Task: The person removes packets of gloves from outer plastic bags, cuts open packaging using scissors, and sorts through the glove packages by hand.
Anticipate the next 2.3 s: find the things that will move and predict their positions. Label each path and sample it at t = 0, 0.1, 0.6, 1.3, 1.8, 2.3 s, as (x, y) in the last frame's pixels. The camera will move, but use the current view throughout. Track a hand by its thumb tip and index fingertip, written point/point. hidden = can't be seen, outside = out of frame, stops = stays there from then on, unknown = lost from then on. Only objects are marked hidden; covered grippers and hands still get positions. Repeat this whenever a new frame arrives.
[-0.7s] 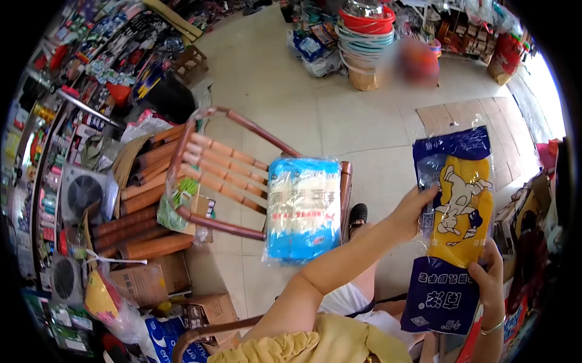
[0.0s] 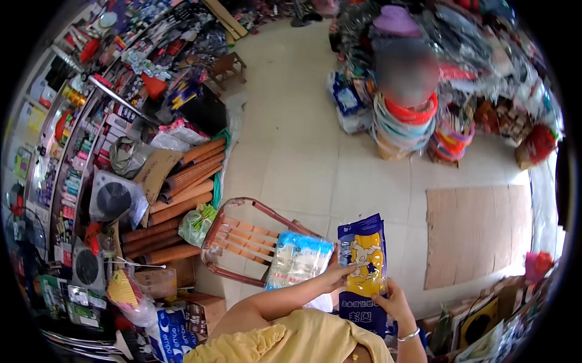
blue and yellow rubber glove packets: (363, 270) (363, 258) (358, 164) (241, 96) (210, 69) (209, 63)
left hand: (355, 267)/(361, 262) (355, 253)/(361, 245) (349, 171)/(347, 167) (238, 102)/(239, 103) (213, 76)/(210, 83) (195, 86)/(195, 89)
right hand: (372, 296)/(375, 281) (378, 282)/(378, 271) (383, 168)/(373, 167) (255, 90)/(253, 92) (216, 59)/(215, 63) (213, 57)/(212, 59)

